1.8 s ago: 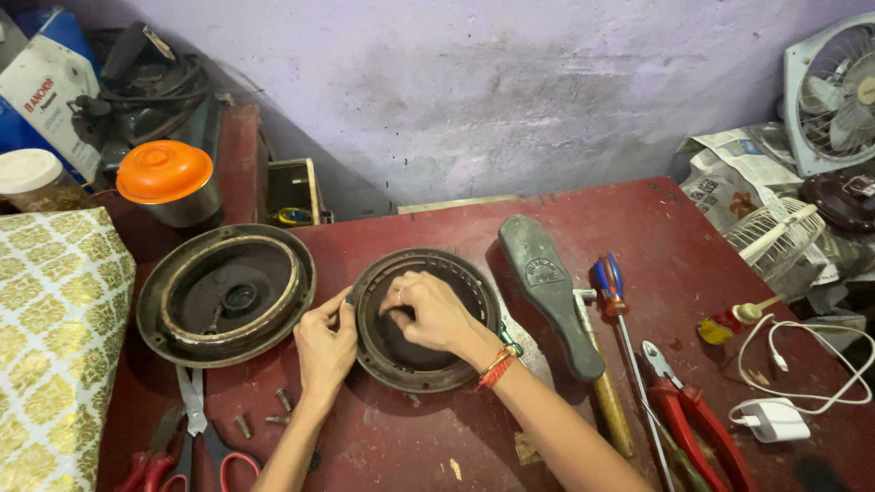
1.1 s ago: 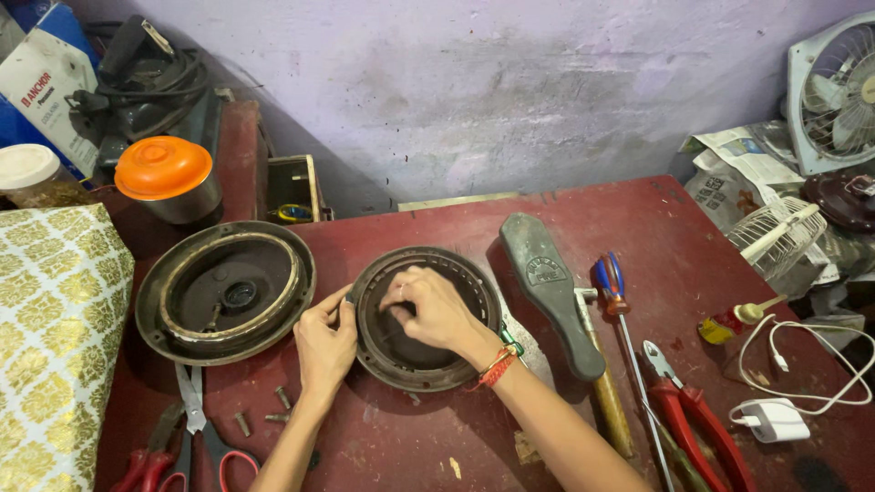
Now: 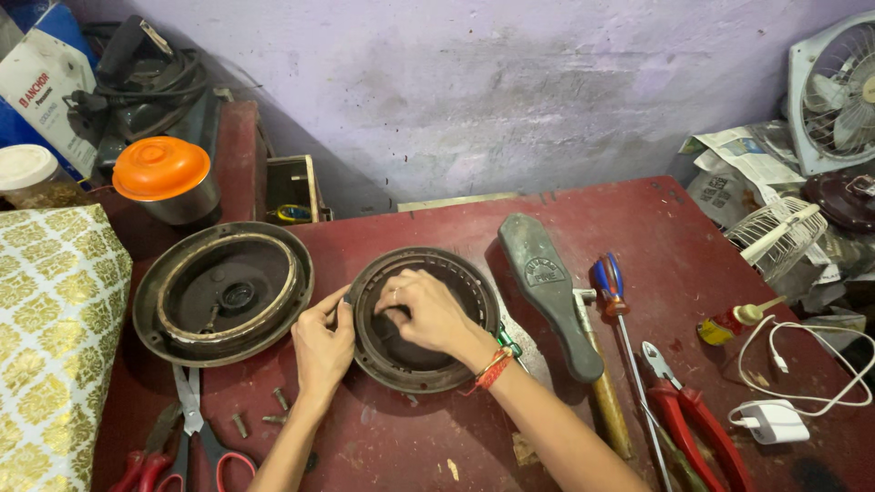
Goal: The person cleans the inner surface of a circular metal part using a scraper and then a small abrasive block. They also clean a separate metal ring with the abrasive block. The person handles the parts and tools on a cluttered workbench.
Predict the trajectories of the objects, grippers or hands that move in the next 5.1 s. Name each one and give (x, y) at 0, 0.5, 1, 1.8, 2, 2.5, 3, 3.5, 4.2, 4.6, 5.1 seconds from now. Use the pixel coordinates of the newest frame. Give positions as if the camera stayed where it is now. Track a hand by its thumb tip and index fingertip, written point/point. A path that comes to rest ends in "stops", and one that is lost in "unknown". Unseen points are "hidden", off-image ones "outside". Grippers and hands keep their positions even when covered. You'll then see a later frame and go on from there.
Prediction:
small dark abrasive block: (398, 313) (405, 300) (404, 307) (401, 308) (407, 297) (401, 305) (408, 295) (401, 312) (404, 306) (403, 304) (411, 292)
right hand: (393, 315)/(381, 314) (409, 297)/(395, 295) (400, 312)/(388, 311) (399, 316)/(388, 314) (409, 297)/(399, 293) (403, 307)/(391, 306) (413, 293)/(399, 291) (400, 316)/(386, 315) (403, 315)/(391, 312) (403, 310)/(391, 309) (414, 292)/(403, 289)

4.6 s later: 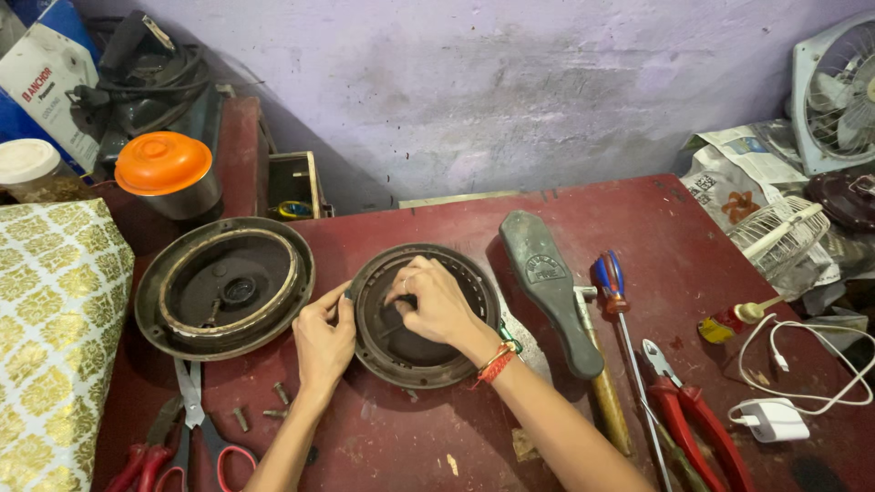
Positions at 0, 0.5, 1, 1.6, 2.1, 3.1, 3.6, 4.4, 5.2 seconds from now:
right hand: (405, 307)/(393, 305) (416, 289)/(405, 285) (410, 301)/(397, 299) (417, 291)/(405, 286) (409, 303)/(393, 301) (420, 290)/(405, 284) (409, 305)/(395, 302) (412, 303)/(399, 298) (417, 296)/(404, 293)

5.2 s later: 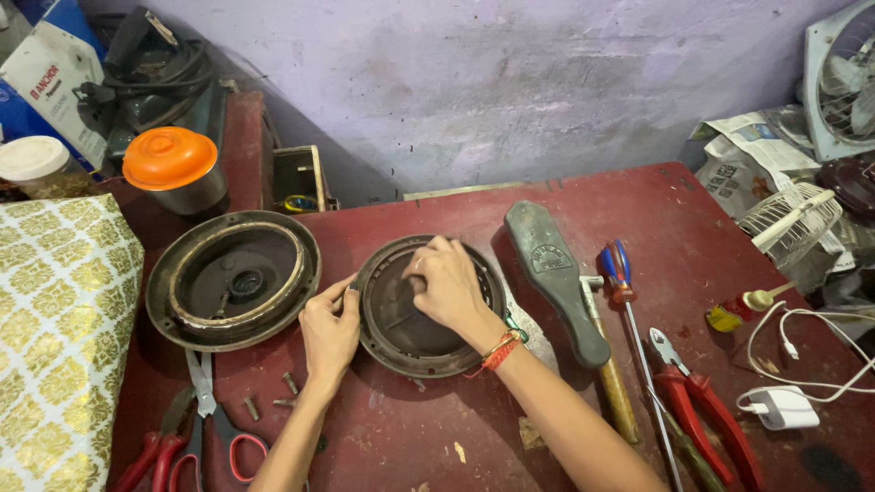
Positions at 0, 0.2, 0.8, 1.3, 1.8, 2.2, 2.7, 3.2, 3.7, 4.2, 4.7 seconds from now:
smaller round ribbed metal cover: (429, 306) (430, 304) (429, 309) (423, 314) (425, 313) (429, 305) (431, 298) (450, 238) (435, 276) (414, 298) (414, 341)
small dark abrasive block: (417, 283) (423, 275) (492, 254) hidden hidden hidden hidden (526, 322) stops
left hand: (351, 288)/(353, 272) (350, 290)/(352, 289) (354, 286)/(349, 274) (347, 291)/(346, 280) (347, 291)/(348, 281) (358, 278)/(357, 270) (363, 270)/(360, 264) (340, 240)/(345, 215) (319, 301)/(328, 272) (313, 293)/(318, 264) (324, 312)/(321, 301)
right hand: (420, 285)/(408, 281) (422, 276)/(412, 273) (488, 250)/(481, 237) (512, 293)/(506, 268) (515, 288)/(510, 264) (500, 283)/(502, 267) (492, 288)/(504, 264) (527, 263)/(539, 225) (513, 281)/(519, 263) (488, 311)/(494, 244) (475, 314)/(470, 274)

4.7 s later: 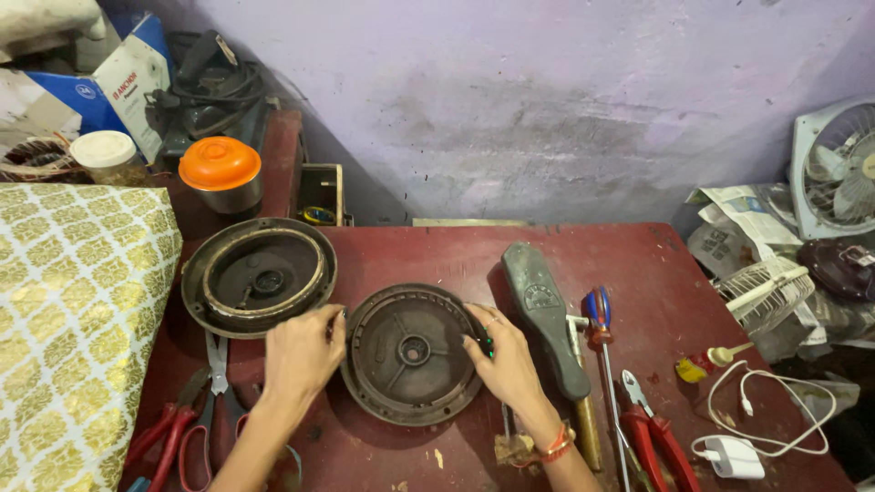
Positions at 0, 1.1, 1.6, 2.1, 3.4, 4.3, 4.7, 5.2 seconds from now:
smaller round ribbed metal cover: (413, 354) (409, 351) (427, 291) (431, 291) (599, 217) (629, 274) stops
metal ring with pale rim: (264, 273) (228, 258) (352, 385) (379, 409) (386, 367) (395, 349) stops
small dark abrasive block: (513, 351) (513, 351) (513, 351) (513, 351) (513, 351) (513, 351) (514, 325) (507, 342)
left hand: (340, 318)/(339, 309) (205, 269)/(218, 257) (318, 416)/(337, 398) (354, 480)/(363, 460) (351, 326)/(364, 305) (355, 314)/(367, 291) stops
right hand: (468, 337)/(468, 302) (401, 412)/(400, 398) (432, 330)/(434, 324) (530, 347)/(525, 326) (624, 235)/(626, 218) (585, 266)/(595, 251) (523, 349)/(524, 342) (508, 351)/(514, 335)

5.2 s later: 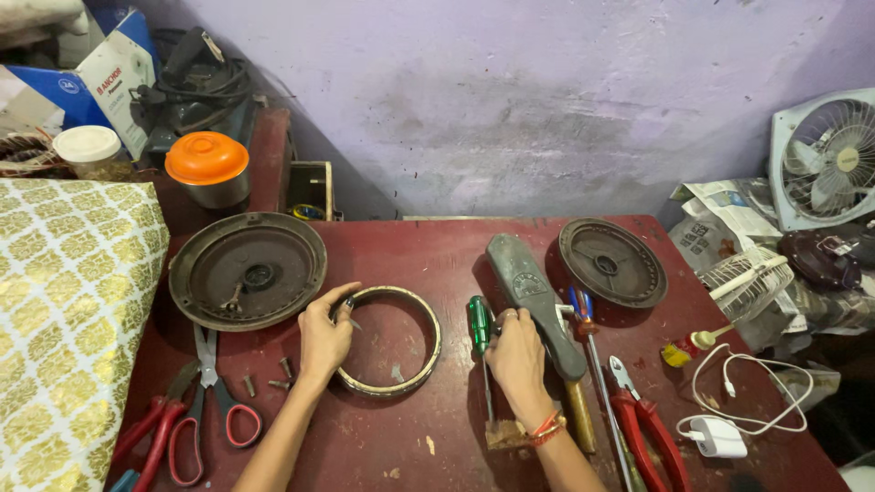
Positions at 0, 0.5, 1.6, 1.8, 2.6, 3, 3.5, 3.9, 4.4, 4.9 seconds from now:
small dark abrasive block: (496, 329) (419, 336) (417, 340) (409, 350) (418, 334) (418, 345) (406, 359) (406, 360) (429, 336) (400, 363)
right hand: (497, 338)/(503, 322) (437, 344)/(422, 321) (439, 344)/(423, 326) (427, 351)/(416, 337) (436, 342)/(427, 325) (434, 350)/(419, 335) (421, 364)/(409, 348) (419, 359)/(408, 347) (445, 343)/(436, 328) (419, 367)/(404, 356)

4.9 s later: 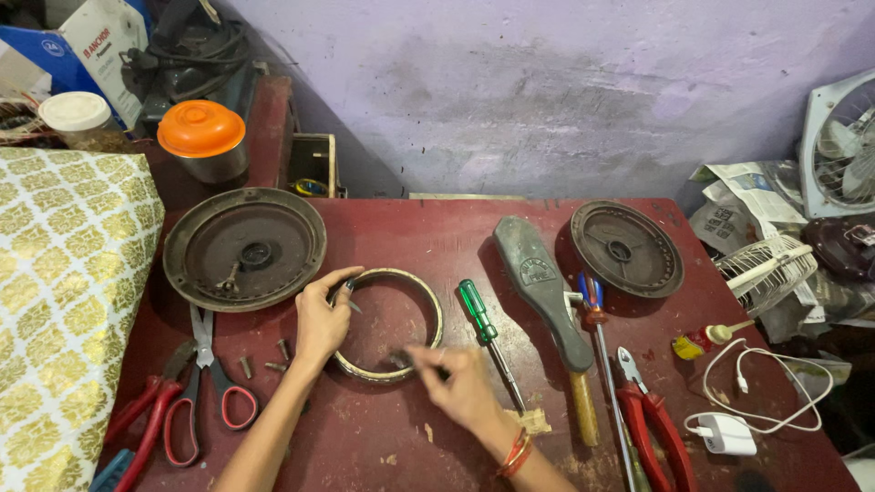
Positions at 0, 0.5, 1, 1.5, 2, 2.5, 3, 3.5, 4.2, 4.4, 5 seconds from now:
small dark abrasive block: (401, 357) (397, 356) (422, 335) (395, 361) (418, 337) (412, 349) (410, 349) (425, 329) (419, 339) (424, 331) (411, 350)
right hand: (420, 360)/(405, 348) (412, 356)/(399, 344) (437, 344)/(428, 326) (414, 364)/(401, 350) (433, 342)/(424, 331) (426, 350)/(417, 340) (430, 352)/(420, 342) (442, 332)/(435, 318) (435, 338)/(424, 322) (444, 333)/(434, 319) (430, 349)/(420, 339)

